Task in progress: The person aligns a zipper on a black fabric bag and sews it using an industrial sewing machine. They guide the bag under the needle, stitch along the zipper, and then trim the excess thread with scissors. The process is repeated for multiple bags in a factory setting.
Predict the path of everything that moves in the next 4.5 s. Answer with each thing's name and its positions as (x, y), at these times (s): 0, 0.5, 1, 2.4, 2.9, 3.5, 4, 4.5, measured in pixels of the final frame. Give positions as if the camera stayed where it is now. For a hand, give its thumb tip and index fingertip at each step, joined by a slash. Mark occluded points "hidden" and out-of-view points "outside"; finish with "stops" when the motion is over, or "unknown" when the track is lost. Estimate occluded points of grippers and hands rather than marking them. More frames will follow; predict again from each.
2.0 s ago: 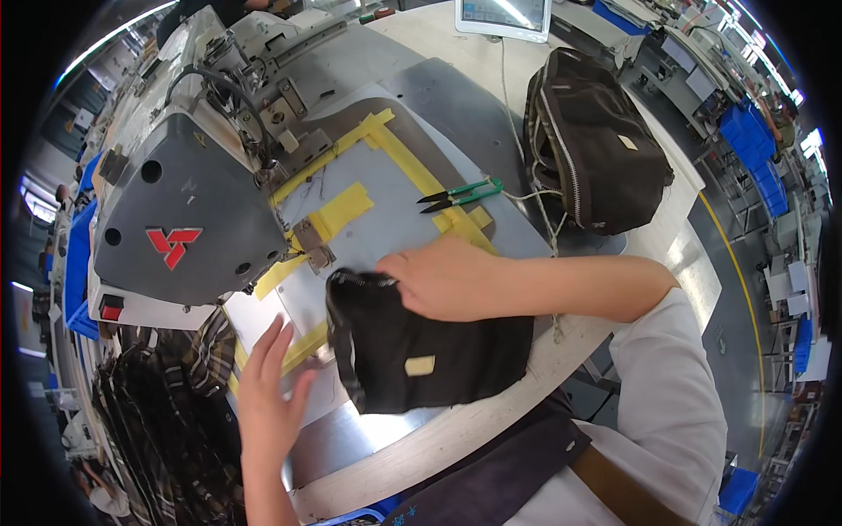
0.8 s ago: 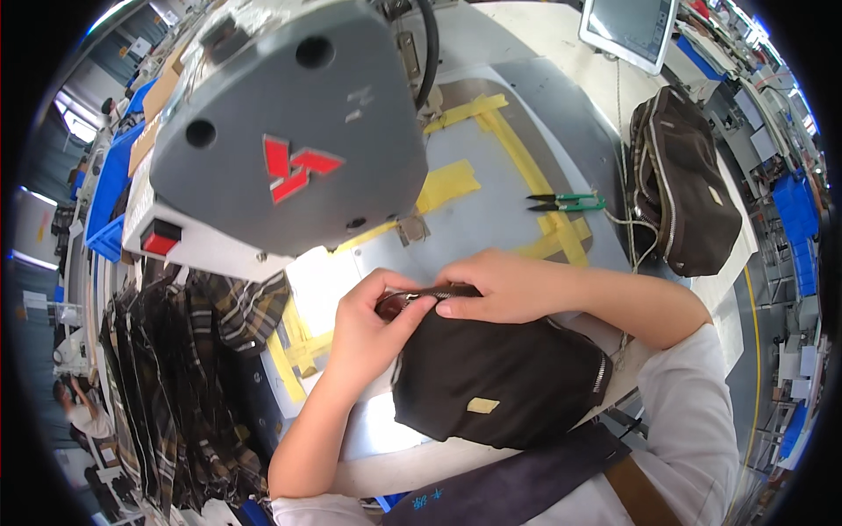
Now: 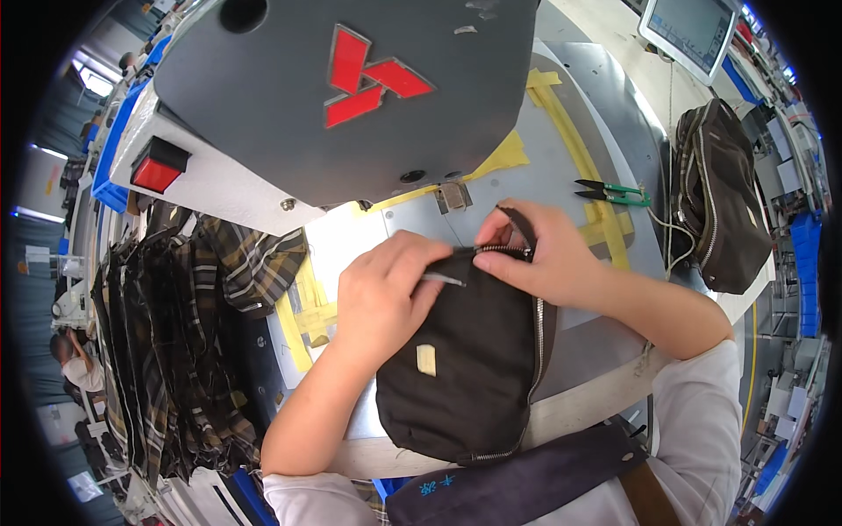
black zippered fabric bag: (463, 355) (471, 364) (473, 370) (474, 364) (473, 358) (474, 360) (478, 360) (469, 358)
left hand: (432, 276)/(438, 253) (457, 286)/(443, 272) (460, 305)/(445, 294) (446, 291)/(453, 275) (435, 279)/(444, 261) (448, 274)/(449, 265) (460, 284)/(452, 272) (444, 271)/(439, 260)
right hand: (482, 258)/(484, 243) (475, 277)/(472, 271) (475, 299)/(472, 292) (471, 267)/(469, 258) (477, 277)/(471, 257) (483, 274)/(476, 262) (472, 260)/(479, 256) (477, 264)/(477, 258)

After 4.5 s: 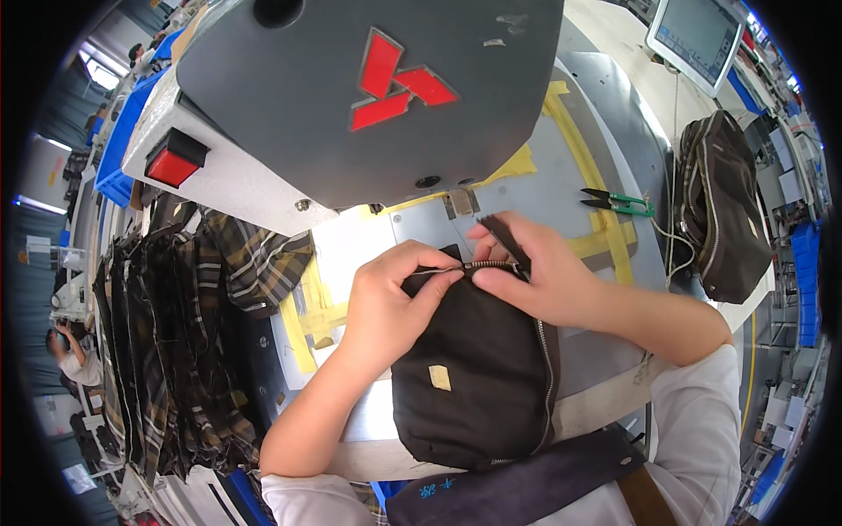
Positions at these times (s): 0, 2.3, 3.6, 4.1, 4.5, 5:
black zippered fabric bag: (474, 363) (485, 367) stops
left hand: (450, 276)/(446, 265) (460, 291)/(459, 277) (455, 289)/(451, 280) (456, 292)/(461, 289) (461, 289)/(452, 283) (455, 282)/(449, 271)
right hand: (484, 270)/(484, 264) (489, 288)/(490, 282) (487, 284)/(480, 275) (480, 269)/(484, 266) (480, 283)/(484, 277) (479, 274)/(483, 270)

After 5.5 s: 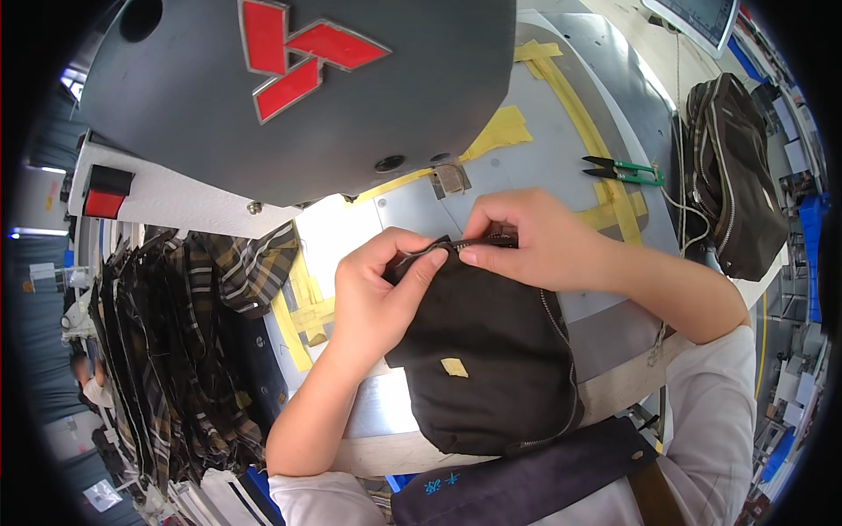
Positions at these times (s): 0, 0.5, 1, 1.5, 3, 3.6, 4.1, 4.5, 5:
black zippered fabric bag: (487, 351) (493, 355) (489, 353) (489, 352) (490, 337) (480, 316) (486, 310) stops
left hand: (438, 256)/(430, 252) (453, 269)/(445, 262) (443, 260)/(437, 253) (443, 260)/(437, 252) (440, 230)/(431, 224) (433, 201)/(420, 200) (440, 200)/(425, 196) (440, 184)/(422, 176) (440, 181)/(426, 174)
right hand: (470, 260)/(479, 248) (469, 258)/(472, 249) (472, 262)/(474, 245) (474, 264)/(478, 249) (483, 219)/(488, 208) (474, 186)/(474, 168) (483, 185)/(476, 171) (479, 171)/(472, 161) (481, 184)/(459, 186)

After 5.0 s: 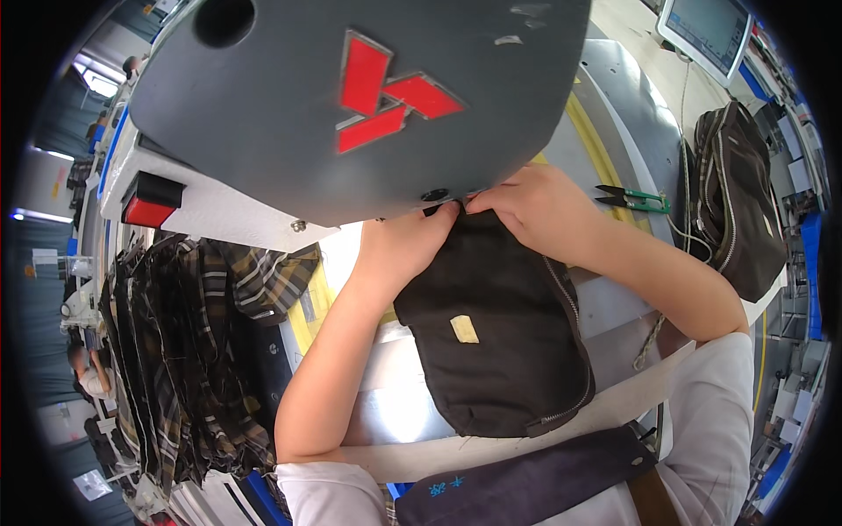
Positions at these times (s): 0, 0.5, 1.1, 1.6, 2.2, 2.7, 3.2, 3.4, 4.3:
left hand: (461, 202)/(445, 193) (455, 202)/(440, 192) (454, 191)/(437, 185) (459, 254)/(453, 216) (461, 261)/(456, 223) (465, 258)/(460, 220) (463, 257)/(457, 221) (460, 258)/(455, 221) (454, 256)/(459, 217)
right hand: (499, 207)/(479, 208) (500, 214)/(479, 207) (494, 221)/(472, 212) (491, 216)/(481, 208) (494, 198)/(504, 193) (491, 207)/(502, 202) (498, 197)/(499, 187) (498, 200)/(492, 193) (499, 226)/(478, 202)

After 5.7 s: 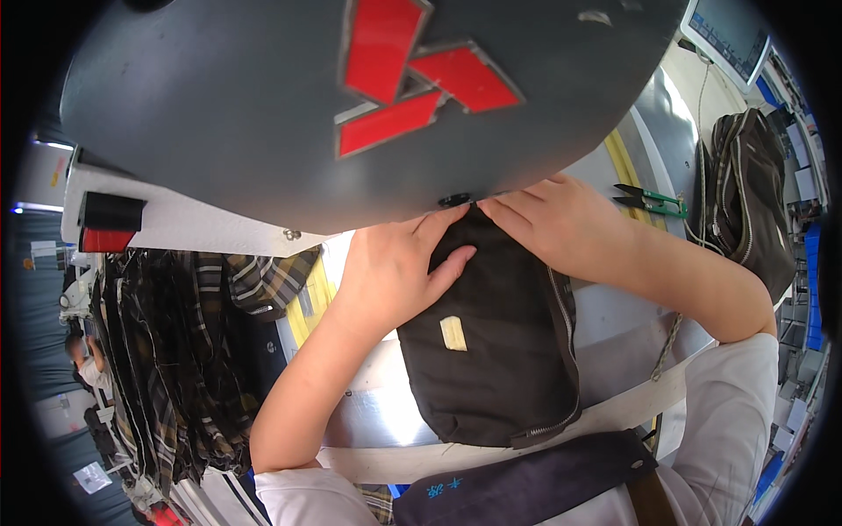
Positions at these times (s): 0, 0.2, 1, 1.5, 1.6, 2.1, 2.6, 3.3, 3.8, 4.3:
black zippered fabric bag: (489, 327) (490, 328) (482, 321) (494, 327) (494, 327) (493, 328) (490, 324) (487, 316) (468, 327) (484, 407)
left hand: (458, 251)/(457, 210) (459, 251)/(457, 211) (454, 241)/(450, 204) (465, 252)/(461, 213) (463, 253)/(460, 214) (460, 250)/(455, 213) (458, 246)/(451, 208) (458, 236)/(452, 202) (433, 229)/(414, 204) (475, 336)/(478, 317)
right hand: (520, 227)/(494, 198) (520, 230)/(494, 201) (513, 221)/(491, 194) (524, 232)/(498, 204) (525, 233)/(498, 205) (525, 234)/(497, 204) (523, 227)/(494, 199) (518, 216)/(494, 191) (499, 216)/(487, 202) (561, 327)/(558, 301)

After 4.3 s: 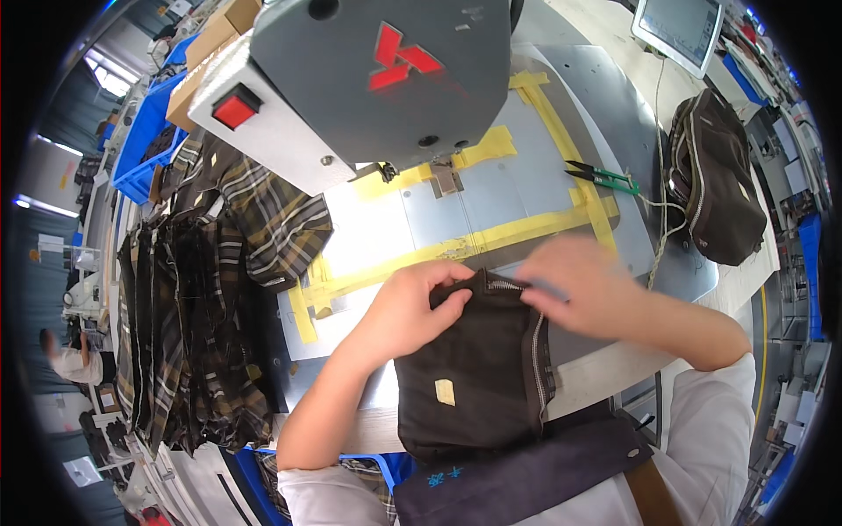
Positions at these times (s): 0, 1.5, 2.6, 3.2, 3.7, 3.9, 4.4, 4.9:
black zippered fabric bag: (474, 363) (490, 331) (495, 341) (495, 351) (500, 342) stops
left hand: (462, 295)/(465, 281) (441, 248)/(437, 240) (463, 291)/(462, 272) (456, 299)/(449, 286) (454, 283)/(455, 274) (454, 289)/(457, 274) (450, 288)/(448, 276) (451, 278)/(450, 272)
right hand: (539, 284)/(531, 258) (481, 243)/(478, 224) (481, 269)/(486, 265) (477, 290)/(478, 275) (477, 272)/(469, 260) (477, 270)/(471, 257) (480, 277)/(475, 260) (479, 278)/(470, 258)

